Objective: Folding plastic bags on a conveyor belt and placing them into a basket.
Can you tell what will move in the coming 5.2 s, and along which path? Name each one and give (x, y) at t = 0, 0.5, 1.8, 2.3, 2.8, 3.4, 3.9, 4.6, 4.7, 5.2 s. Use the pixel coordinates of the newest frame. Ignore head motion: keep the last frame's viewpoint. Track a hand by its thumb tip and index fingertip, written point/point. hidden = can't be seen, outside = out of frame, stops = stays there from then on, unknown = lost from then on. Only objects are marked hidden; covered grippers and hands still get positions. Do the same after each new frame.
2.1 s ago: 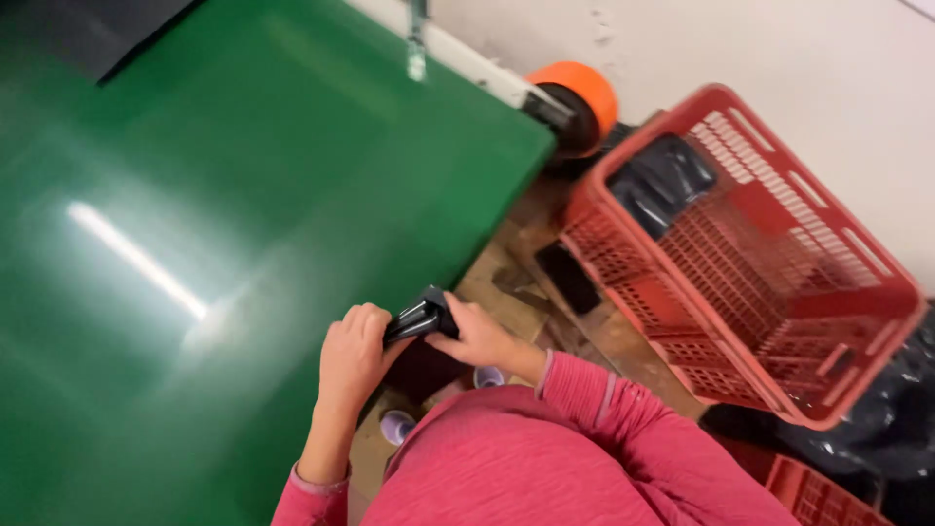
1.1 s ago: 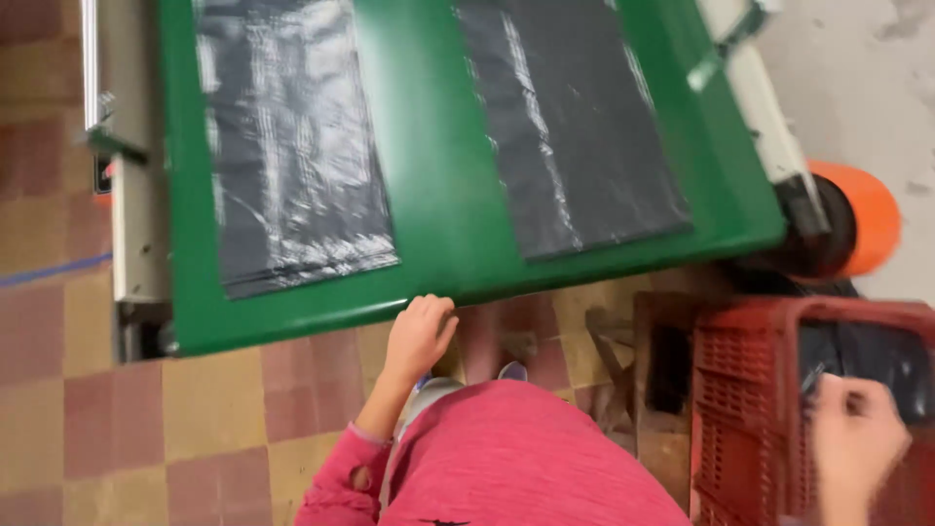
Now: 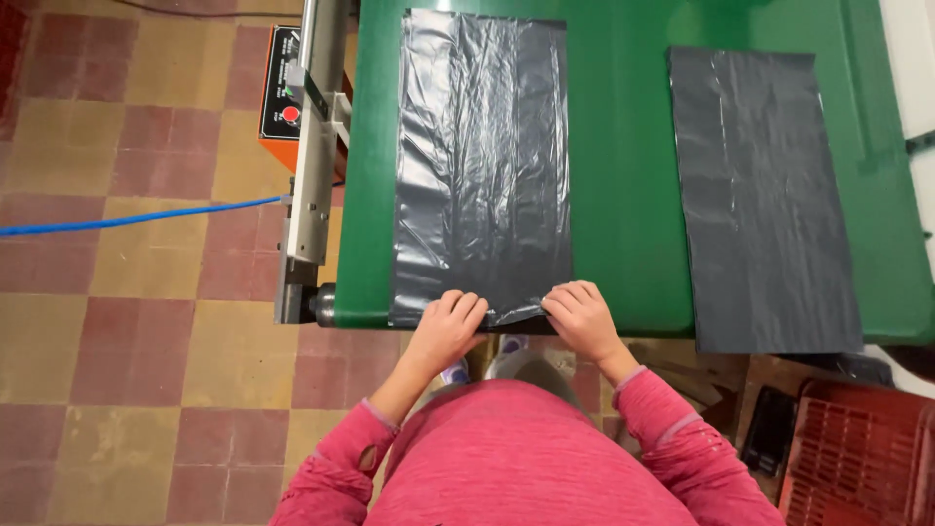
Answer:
black plastic bag: (482, 168) (579, 151) (567, 189) (594, 227) (598, 219) (550, 217) stops
black plastic bag: (763, 199) (763, 199) (763, 199) (763, 199) (763, 199) (782, 182) (728, 177) (759, 182) (762, 192) (797, 227)
left hand: (482, 340)/(484, 310) (516, 196)/(517, 183) (516, 211)/(485, 167) (575, 208)/(563, 231) (596, 199)/(588, 176) (765, 272)/(756, 261) (669, 93)/(649, 89) (658, 138)/(676, 151) (686, 160)/(669, 158) (773, 259)/(746, 260)
right hand: (549, 314)/(546, 304) (664, 183)/(659, 174) (625, 226)/(623, 212) (585, 278)/(574, 259) (650, 297)/(652, 277) (911, 304)/(911, 285) (806, 86)/(813, 74) (852, 205)/(854, 193) (846, 221)/(847, 210) (763, 286)/(758, 259)

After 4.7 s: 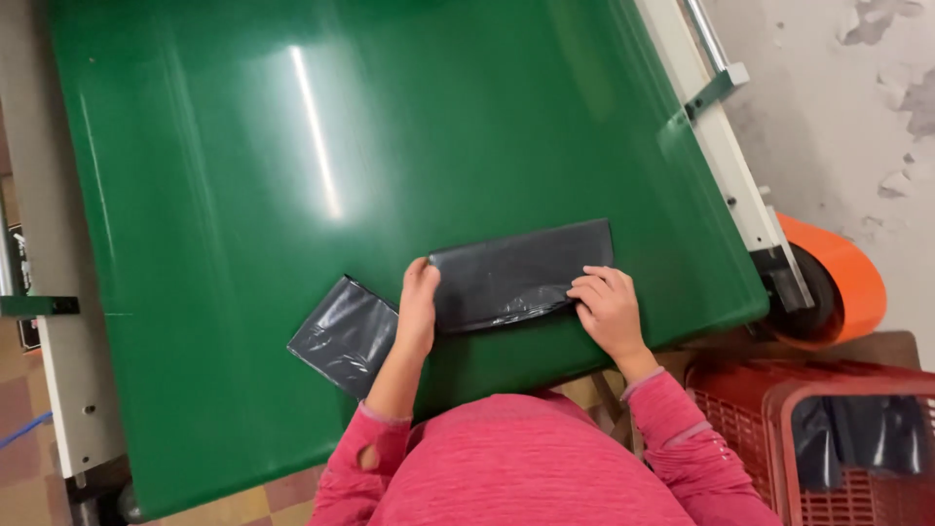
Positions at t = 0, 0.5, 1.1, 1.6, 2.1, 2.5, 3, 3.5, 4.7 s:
black plastic bag: (345, 336) (345, 336) (345, 336) (365, 375) hidden hidden hidden hidden hidden
black plastic bag: (519, 276) (557, 304) (565, 297) (368, 323) (384, 336) (452, 388) (757, 383) stops
left hand: (431, 270)/(434, 258) (532, 345)/(521, 341) (523, 285)/(509, 275) (323, 314)/(304, 306) (358, 318)/(339, 301) (444, 394)/(462, 379) (542, 405)/(551, 389) (535, 446)/(533, 417) (241, 311)/(236, 301)
right hand: (581, 300)/(574, 293) (533, 368)/(520, 346) (577, 319)/(581, 314) (386, 343)/(394, 320) (386, 353)/(410, 333) (474, 405)/(481, 372) (789, 432)/(822, 423) (816, 475)/(824, 467) (370, 323)/(375, 311)

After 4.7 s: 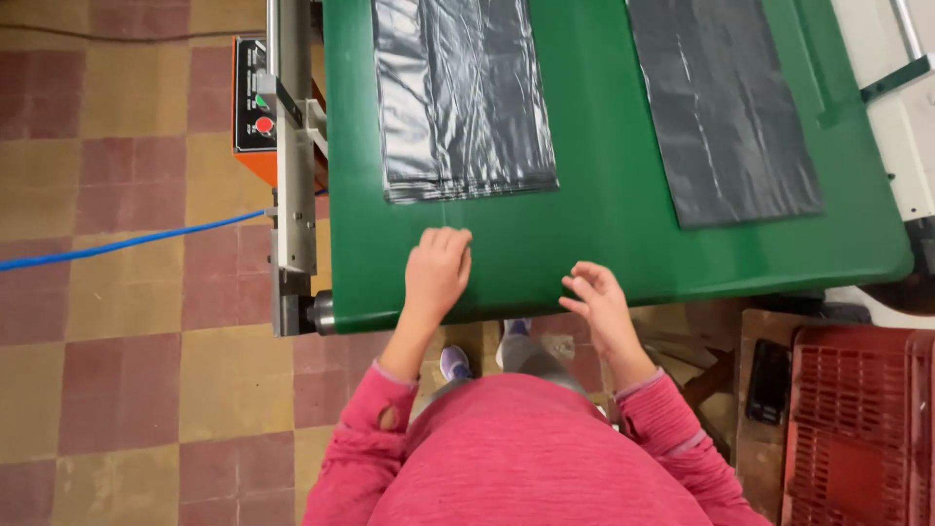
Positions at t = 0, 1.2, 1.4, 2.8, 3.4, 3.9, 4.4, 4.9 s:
black plastic bag: (462, 88) (453, 137) (458, 139) (523, 185) (546, 208) (557, 222) (489, 213) (489, 213)
black plastic bag: (723, 102) (723, 102) (723, 102) (723, 102) (723, 102) (723, 102) (723, 156) (709, 131)
left hand: (468, 249)/(468, 238) (464, 269)/(463, 264) (461, 289)/(460, 263) (406, 153)/(461, 159) (478, 257)/(472, 253) (529, 190)/(521, 206) (673, 326)/(714, 275) (681, 114)/(671, 112)
right hand: (578, 279)/(577, 267) (542, 233)/(563, 217) (556, 246)/(553, 225) (593, 175)/(593, 160) (565, 262)/(560, 222) (578, 249)/(572, 244) (776, 316)/(801, 250) (870, 86)/(874, 75)

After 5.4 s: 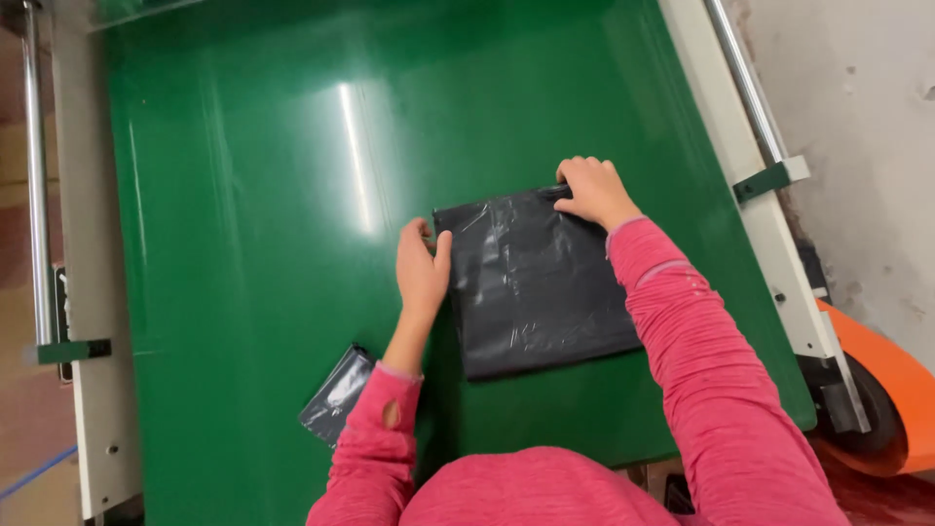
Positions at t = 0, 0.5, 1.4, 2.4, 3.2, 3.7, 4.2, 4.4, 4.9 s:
black plastic bag: (336, 394) (336, 394) (336, 394) (404, 439) hidden hidden hidden hidden hidden
black plastic bag: (538, 283) (535, 319) (549, 321) (409, 392) (462, 490) outside outside outside outside
large red plastic basket: (877, 497) (877, 497) (877, 497) (877, 497) (877, 497) (877, 497) outside outside outside
left hand: (446, 234)/(425, 225) (410, 308)/(449, 298) (504, 281)/(511, 315) (362, 390)/(345, 385) (455, 517)/(468, 508) outside outside/(785, 525) outside outside
right hand: (554, 202)/(557, 175) (590, 345)/(583, 336) (560, 380)/(558, 360) (413, 419)/(427, 393) (487, 515)/(502, 490) outside outside outside outside

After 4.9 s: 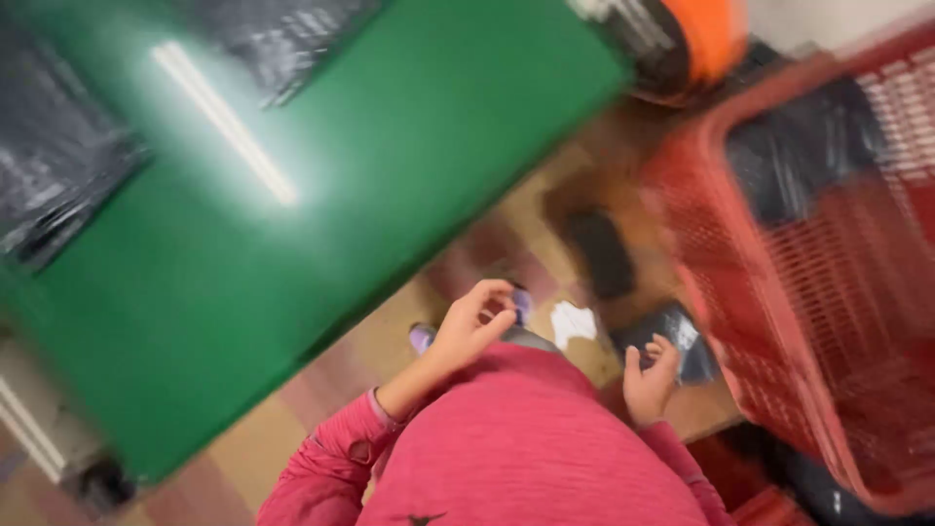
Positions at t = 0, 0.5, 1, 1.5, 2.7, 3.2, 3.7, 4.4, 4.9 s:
black plastic bag: (58, 153) (32, 263) (106, 244) (61, 236) (148, 190) (124, 206) (121, 225) (233, 230) (214, 260)
left hand: (513, 317)/(512, 287) (175, 340)/(157, 321) (182, 307)/(177, 304) (195, 337)/(143, 307) (61, 166)/(55, 164) (44, 207)/(116, 190) (116, 278)/(64, 257) (174, 208)/(195, 233) (349, 309)/(342, 247)
right hand: (632, 346)/(657, 336) (260, 324)/(244, 283) (263, 240)/(293, 218) (233, 253)/(245, 206) (160, 119)/(132, 71) (158, 152)/(131, 144) (230, 232)/(213, 223) (264, 246)/(260, 230) (409, 290)/(375, 225)

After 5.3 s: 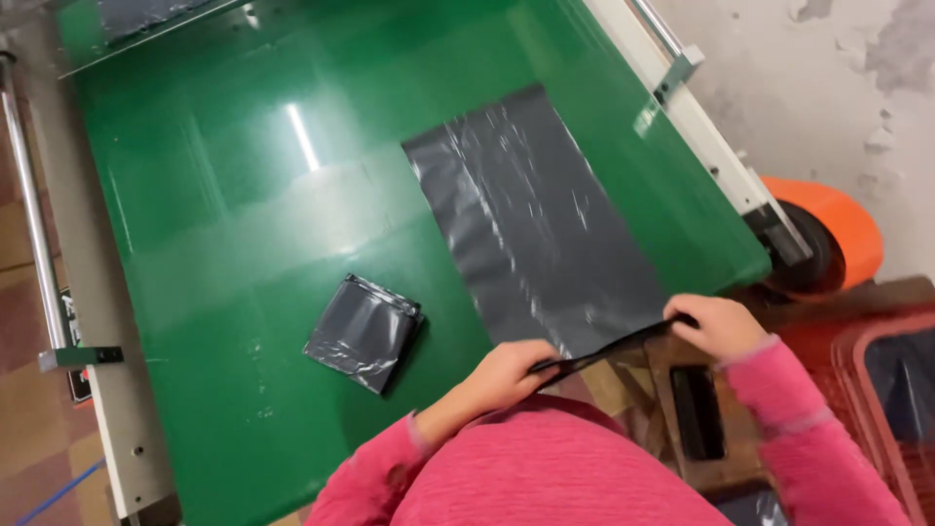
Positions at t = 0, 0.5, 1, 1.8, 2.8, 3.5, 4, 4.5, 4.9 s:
black plastic bag: (364, 332) (364, 332) (364, 332) (364, 332) (364, 332) (376, 375) hidden hidden hidden
black plastic bag: (533, 234) (532, 229) (529, 235) (563, 245) (624, 284) (403, 311) (395, 331) outside outside
left hand: (554, 373)/(561, 358) (448, 182)/(447, 181) (503, 213)/(478, 199) (514, 303)/(513, 290) (565, 286)/(557, 280) (343, 321)/(324, 313) (368, 331)/(357, 320) outside outside
right hand: (679, 323)/(673, 310) (549, 144)/(549, 137) (540, 161)/(537, 149) (582, 295)/(567, 274) (620, 302)/(622, 287) (396, 336)/(404, 313) (394, 348)/(419, 299) outside outside

